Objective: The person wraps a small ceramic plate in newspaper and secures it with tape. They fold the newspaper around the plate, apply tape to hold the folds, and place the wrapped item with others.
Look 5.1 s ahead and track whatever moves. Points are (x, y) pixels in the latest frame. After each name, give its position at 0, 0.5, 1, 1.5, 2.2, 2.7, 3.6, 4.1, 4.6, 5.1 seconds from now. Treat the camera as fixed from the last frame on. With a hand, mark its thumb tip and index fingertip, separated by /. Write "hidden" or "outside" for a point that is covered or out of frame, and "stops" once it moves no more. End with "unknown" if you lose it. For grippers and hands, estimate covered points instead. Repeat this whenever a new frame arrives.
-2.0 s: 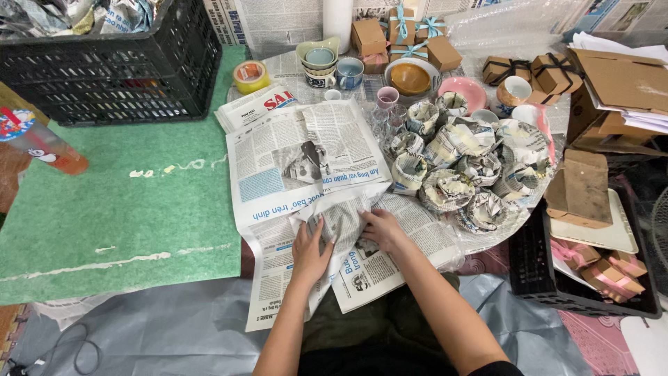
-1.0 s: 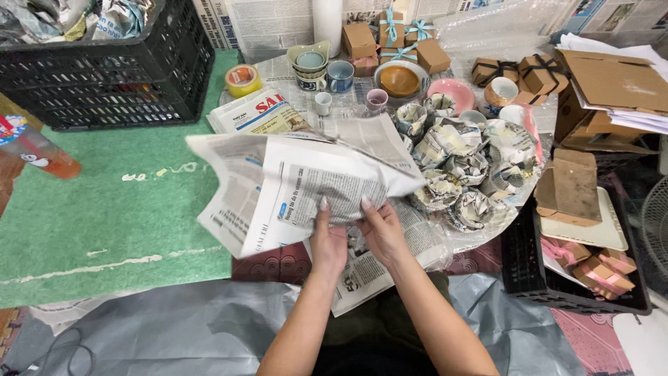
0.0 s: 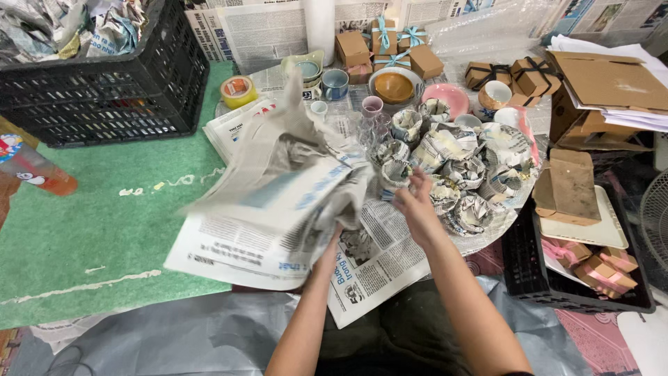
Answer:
large newspaper sheet: (287, 193) (327, 212) (299, 227) (308, 228) (300, 221) (302, 224) (311, 220) (311, 212) stops
left hand: (340, 225)/(329, 210) (338, 234)/(336, 219) (315, 234)/(318, 220) (300, 236)/(308, 222) (174, 204)/(174, 194) (357, 235)/(356, 221) (346, 228)/(339, 218) (336, 212)/(332, 211) (345, 217)/(344, 211) (340, 218)/(322, 190)
right hand: (398, 188)/(417, 168) (388, 216)/(375, 220) (383, 233)/(381, 229) (385, 236)/(408, 208) (367, 252)/(374, 233) (385, 227)/(386, 219) (402, 228)/(401, 213) (391, 231)/(395, 226) (383, 225)/(386, 222) (380, 222)/(388, 211)

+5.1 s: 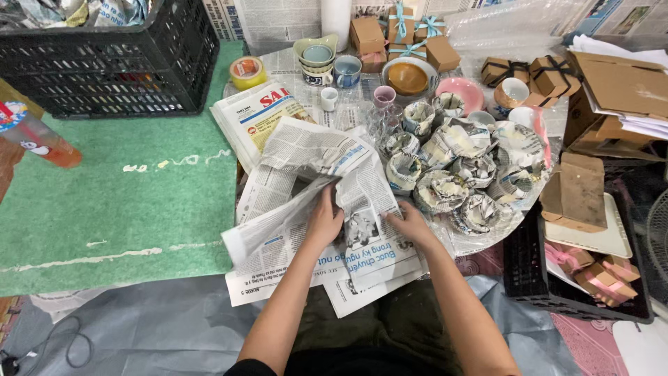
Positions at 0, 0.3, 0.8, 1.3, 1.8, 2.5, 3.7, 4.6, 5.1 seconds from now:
small white patterned plate: hidden hidden hidden hidden (366, 229) (368, 229) (372, 234) (374, 232) (382, 230)
left hand: (343, 209)/(327, 179) (362, 211)/(354, 180) (327, 260)/(321, 288) (343, 271)/(338, 249) (326, 251)/(330, 247) (336, 252)/(322, 229) (342, 214)/(340, 202) (356, 214)/(356, 195) (358, 201)/(349, 179)
right hand: (382, 215)/(391, 205) (366, 225)/(394, 194) (346, 279)/(337, 261) (352, 269)/(348, 258) (359, 260)/(353, 253) (365, 266)/(359, 255) (375, 260)/(367, 245) (376, 253)/(370, 237) (397, 254)/(383, 231)

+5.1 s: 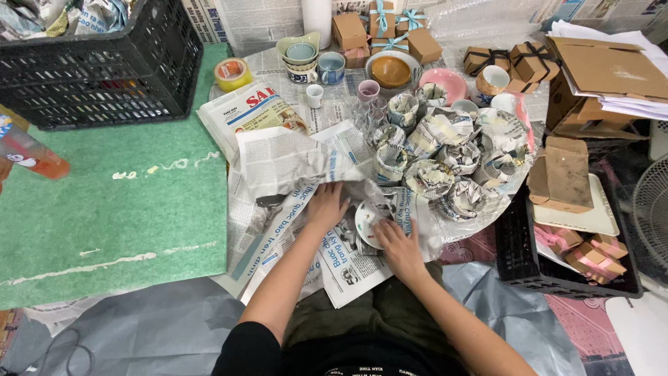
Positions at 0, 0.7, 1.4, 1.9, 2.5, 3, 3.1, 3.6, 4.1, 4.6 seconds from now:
large newspaper sheet: (303, 193) (295, 203) (303, 186) (288, 191) (286, 192) (294, 182) (294, 171) (269, 140) (291, 166) (294, 176)
small white patterned plate: (376, 223) (406, 246) (386, 236) (368, 228) (368, 230) (368, 230) (370, 235) (368, 230) (375, 220) (372, 222)
left hand: (350, 196)/(340, 175) (310, 194)/(306, 187) (360, 166)/(359, 157) (341, 139)/(324, 132) (330, 142)/(336, 142) (313, 123)/(330, 121) (305, 112)/(316, 105) (292, 87)/(293, 80) (350, 183)/(339, 180) (344, 211)/(334, 190)
right hand: (392, 246)/(377, 224) (421, 267)/(400, 256) (405, 257)/(392, 252) (383, 251)/(363, 244) (378, 249)/(379, 210) (356, 212)/(366, 195) (356, 214)/(366, 195) (367, 214)/(374, 201) (396, 205)/(401, 204) (404, 223)/(411, 210)

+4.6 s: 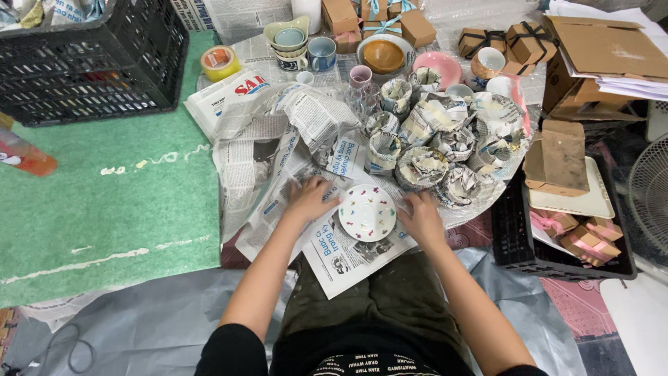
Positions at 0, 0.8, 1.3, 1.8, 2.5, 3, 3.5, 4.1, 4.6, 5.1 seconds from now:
large newspaper sheet: (287, 167) (288, 171) (288, 171) (291, 174) (288, 169) (288, 169) (288, 169) (289, 165) (309, 171) (308, 176)
small white patterned plate: (367, 212) (366, 212) (364, 209) (372, 209) (364, 209) (341, 217) (323, 201) (301, 188) (331, 202) (351, 215)
small folded newspaper piece: hidden hidden (387, 220) (392, 222) (398, 210) (410, 80) (409, 85) stops
left hand: (339, 201)/(329, 180) (366, 251)/(364, 232) (354, 226)/(358, 216) (317, 222)/(309, 204) (339, 206)/(346, 212) (319, 212)/(321, 217) (297, 204)/(300, 202) (275, 193)/(274, 187) (307, 198)/(305, 197) (331, 205)/(324, 207)
right hand: (400, 211)/(407, 198) (388, 210)/(390, 211) (380, 220)/(380, 223) (394, 218)/(400, 209) (407, 200)/(399, 202) (435, 95)/(444, 85) (380, 175)/(385, 158) (333, 209)/(350, 198) (409, 191)/(405, 189) (407, 211)/(405, 212)

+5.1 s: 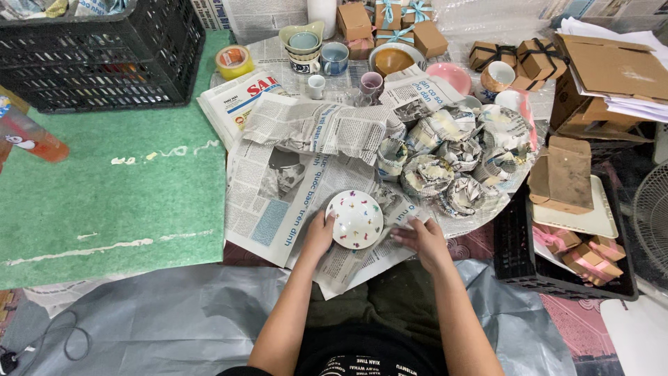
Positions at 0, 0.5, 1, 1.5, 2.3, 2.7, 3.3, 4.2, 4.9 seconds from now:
large newspaper sheet: (313, 178) (314, 179) (313, 178) (312, 178) (309, 177) (311, 176) (310, 175) (313, 187) (321, 192)
small white patterned plate: (354, 219) (353, 222) (352, 224) hidden hidden hidden hidden hidden (371, 222)
left hand: (334, 208)/(327, 209) (332, 219)/(329, 220) (339, 226)/(329, 223) (346, 238)/(353, 218) (355, 269)/(353, 230) (344, 241)/(340, 221) (336, 217)/(337, 220) (367, 237)/(348, 199) (348, 222)/(343, 215)
right hand: (410, 218)/(407, 219) (417, 212)/(412, 205) (366, 230)/(357, 220) (391, 252)/(366, 232) (374, 235)/(366, 226) (368, 223)/(364, 212) (354, 208)/(351, 188) (365, 219)/(364, 198) (423, 229)/(425, 217)

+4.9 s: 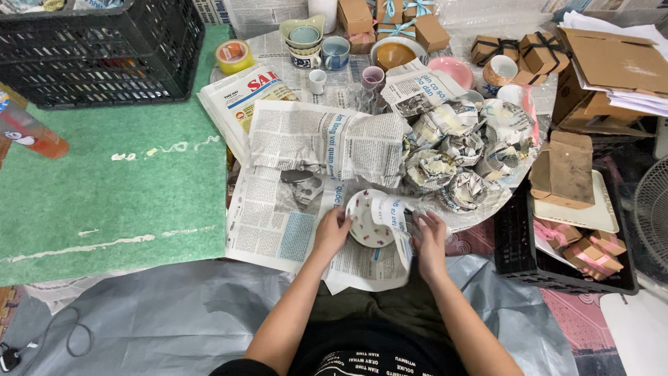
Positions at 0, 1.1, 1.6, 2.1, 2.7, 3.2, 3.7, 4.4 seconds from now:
left hand: (349, 218)/(344, 211) (343, 211)/(344, 205) (349, 206)/(349, 198) (354, 211)/(351, 202) (373, 260)/(382, 237) (368, 247)/(375, 231) (369, 227)/(366, 221) (376, 248)/(367, 214)
right hand: (424, 224)/(426, 213) (406, 220)/(403, 212) (422, 224)/(406, 213) (392, 222)/(395, 217) (391, 211)/(407, 198) (397, 218)/(387, 208) (393, 238)/(384, 217) (385, 221)/(379, 215)

